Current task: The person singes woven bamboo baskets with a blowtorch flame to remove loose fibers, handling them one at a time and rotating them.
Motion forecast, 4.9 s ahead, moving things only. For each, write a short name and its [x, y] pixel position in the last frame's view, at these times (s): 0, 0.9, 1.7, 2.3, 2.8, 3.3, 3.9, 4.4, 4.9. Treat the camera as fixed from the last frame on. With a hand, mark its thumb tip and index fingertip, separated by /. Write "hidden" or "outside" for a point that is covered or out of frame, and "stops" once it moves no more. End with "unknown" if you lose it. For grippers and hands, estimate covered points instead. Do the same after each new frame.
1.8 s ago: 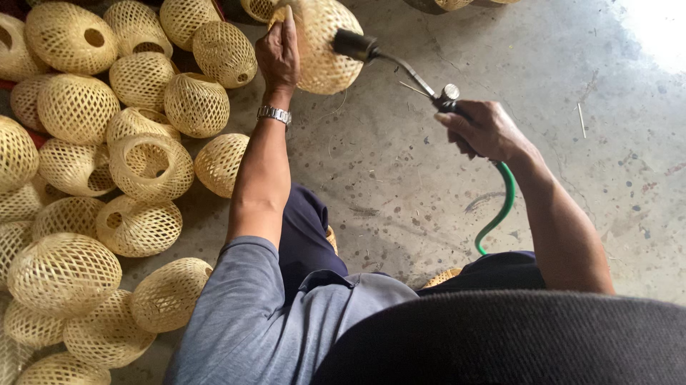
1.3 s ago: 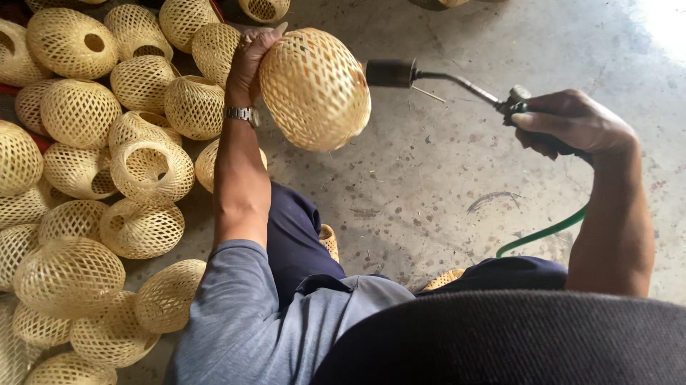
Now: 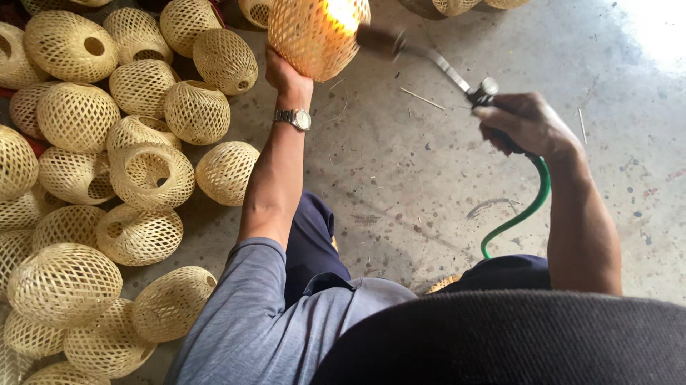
gas blowtorch with green hose: [467, 90] [478, 98] [474, 94] [483, 91] [481, 91] [539, 93] [565, 30] [576, 54] [587, 78]
woven bamboo basket: [317, 32] [320, 42] [326, 70] [315, 42] [331, 99] hidden hidden hidden outside
left hand: [270, 38]/[280, 26] [262, 27]/[277, 20] [297, 28]/[283, 53] [266, 36]/[282, 41] [316, 67]/[314, 80] [344, 41]/outside [272, 130]/[260, 121] [274, 85]/[265, 77] [269, 4]/[261, 9]
right hand: [479, 110]/[482, 127] [488, 117]/[500, 139] [485, 113]/[498, 131] [494, 109]/[505, 131] [493, 114]/[502, 130] [547, 121]/[549, 139] [588, 119]/[583, 148] unknown

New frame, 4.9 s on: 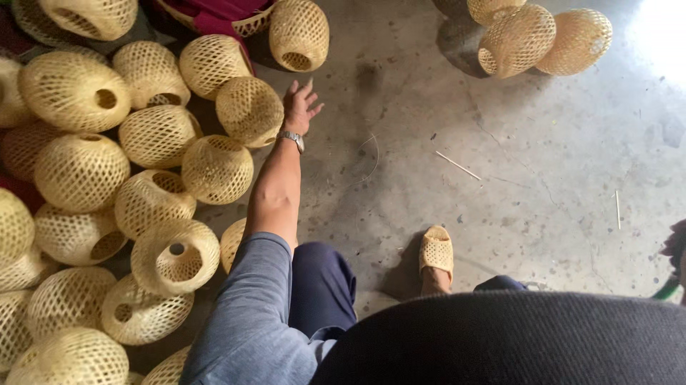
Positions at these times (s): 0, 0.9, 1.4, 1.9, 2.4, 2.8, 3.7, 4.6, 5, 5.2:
gas blowtorch with green hose: [675, 251] [664, 202] [656, 181] [648, 158] [640, 133] [593, 164] [511, 232] [559, 231] [561, 235] [565, 235]
woven bamboo basket: [299, 34] [299, 34] [296, 41] [291, 55] [337, 123] [333, 136] [353, 114] [361, 112] [361, 127] [364, 132]
left hand: [310, 82]/[298, 78] [283, 30]/[285, 36] [285, 43]/[283, 49] [275, 53]/[280, 61] [333, 129]/[332, 135] [330, 152]/[316, 149] [319, 142]/[337, 139] [310, 141]/[342, 132] [306, 139]/[335, 131] [311, 138]/[333, 133]
right hand: outside/[661, 227] [677, 185]/[665, 193] [652, 153]/[639, 165] unknown

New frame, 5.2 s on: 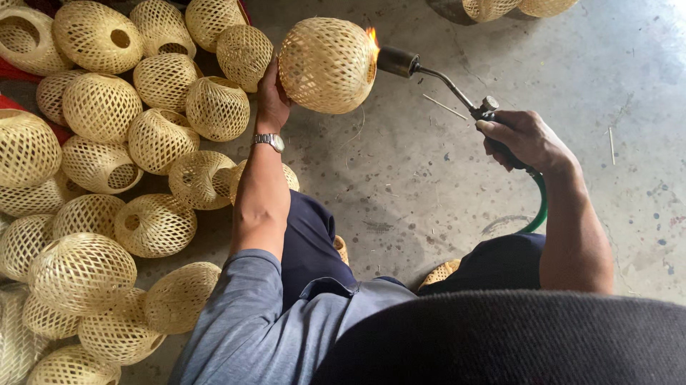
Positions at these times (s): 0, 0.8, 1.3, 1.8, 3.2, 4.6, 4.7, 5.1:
gas blowtorch with green hose: [468, 104] [466, 106] [445, 110] [434, 106] [431, 96] [466, 92] [466, 96] [472, 103]
woven bamboo basket: [327, 65] [320, 81] [312, 78] [307, 66] [305, 51] [301, 58] [302, 58] [310, 87]
left hand: [270, 59]/[291, 57] [273, 68]/[283, 64] [290, 64]/[281, 89] [276, 56]/[276, 87] [265, 70]/[290, 71] [256, 72]/[279, 62] [258, 74]/[281, 63] [265, 71]/[280, 66]
right hand: [481, 123]/[488, 145] [481, 126]/[491, 146] [461, 129]/[474, 146] [447, 128]/[453, 139] [439, 123]/[449, 134] [478, 114]/[485, 133] [480, 116]/[488, 135] [488, 122]/[497, 139]

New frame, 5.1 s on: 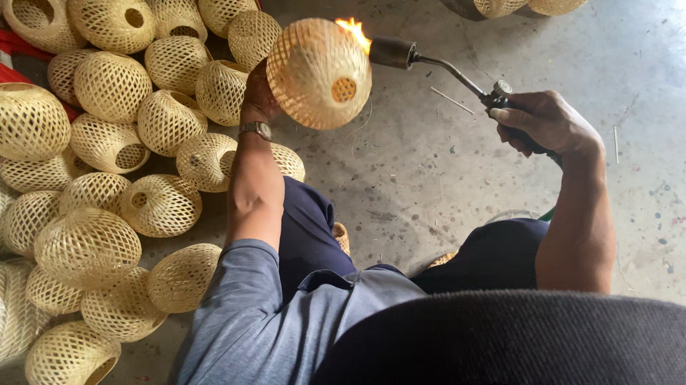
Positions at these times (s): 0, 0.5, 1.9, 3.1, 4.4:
gas blowtorch with green hose: [479, 93] [465, 103] [472, 81] [516, 76] [429, 97]
woven bamboo basket: [318, 74] [321, 62] [398, 226] [408, 211] [324, 50]
left hand: [275, 56]/[290, 52] [270, 49]/[286, 55] [399, 141]/[397, 119] [407, 215]/[392, 206] [284, 52]/[293, 58]
right hand: [493, 112]/[502, 130] [481, 117]/[491, 132] [455, 91]/[462, 98] [499, 94]/[508, 105] [429, 123]/[444, 134]

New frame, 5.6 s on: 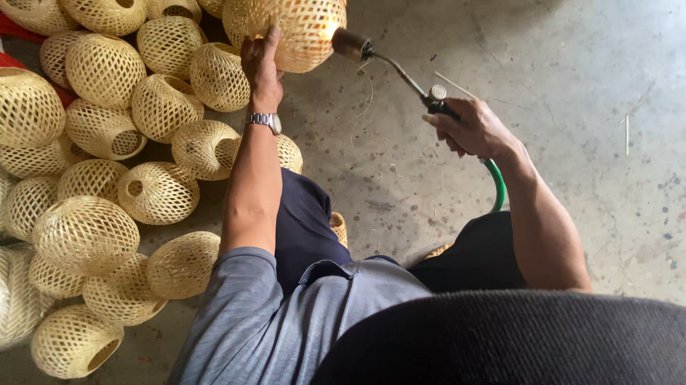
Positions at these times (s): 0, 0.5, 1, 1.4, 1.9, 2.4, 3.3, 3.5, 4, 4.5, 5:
gas blowtorch with green hose: [420, 92] [446, 71] [441, 89] [464, 92] [473, 91] [471, 91] [448, 82] [453, 71] [440, 87] [463, 73] [453, 87]
woven bamboo basket: [300, 28] [308, 41] [310, 59] [314, 79] [310, 80] [301, 55] [293, 21] [293, 19] [305, 21] [289, 29] [300, 43]
left hand: [272, 35]/[265, 28] [285, 43]/[282, 45] [280, 51]/[277, 61] [267, 50]/[278, 56] [258, 50]/[278, 51] [260, 46]/[278, 41] [245, 39]/[281, 34] [246, 41]/[272, 37] [252, 39]/[265, 33] [233, 41]/[244, 23] [239, 38]/[247, 25]
right hand: [429, 114]/[441, 127] [448, 103]/[463, 107] [450, 117]/[466, 121] [475, 117]/[490, 124] [489, 118]/[500, 126] [485, 115]/[498, 123] [458, 106]/[471, 111] [456, 104]/[468, 111] [455, 110]/[469, 116] [471, 104]/[482, 113] [470, 111]/[481, 116]

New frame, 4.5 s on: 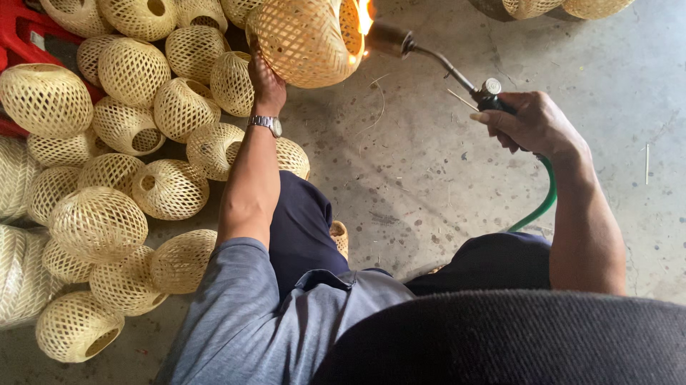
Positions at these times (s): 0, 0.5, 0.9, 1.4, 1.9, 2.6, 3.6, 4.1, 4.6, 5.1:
gas blowtorch with green hose: [471, 89] [461, 102] [471, 95] [465, 91] [471, 91] [517, 71] [545, 75] [514, 80] [518, 82] [525, 82]
woven bamboo basket: [308, 37] [317, 51] [308, 52] [325, 33] [330, 60] [335, 81] [588, 44] hidden hidden hidden
woven bamboo basket: [215, 151] [215, 151] [215, 151] [215, 151] [215, 151] [215, 151] [215, 151] [215, 151] [239, 137] [236, 132]
left hand: [255, 46]/[266, 30] [260, 44]/[269, 32] [259, 50]/[280, 42] [272, 38]/[289, 45] [290, 47]/[286, 65] [302, 69]/[305, 84] [286, 161]/[275, 143] [309, 159]/[294, 139] [307, 164]/[284, 140] [292, 158]/[268, 136]
right hand: [477, 119]/[488, 129] [475, 126]/[486, 131] [480, 121]/[488, 128] [473, 115]/[486, 126] [479, 115]/[490, 124] [513, 102]/[521, 115] [535, 99]/[539, 113] [506, 103]/[516, 115] [509, 104]/[521, 116] [515, 102]/[527, 110]

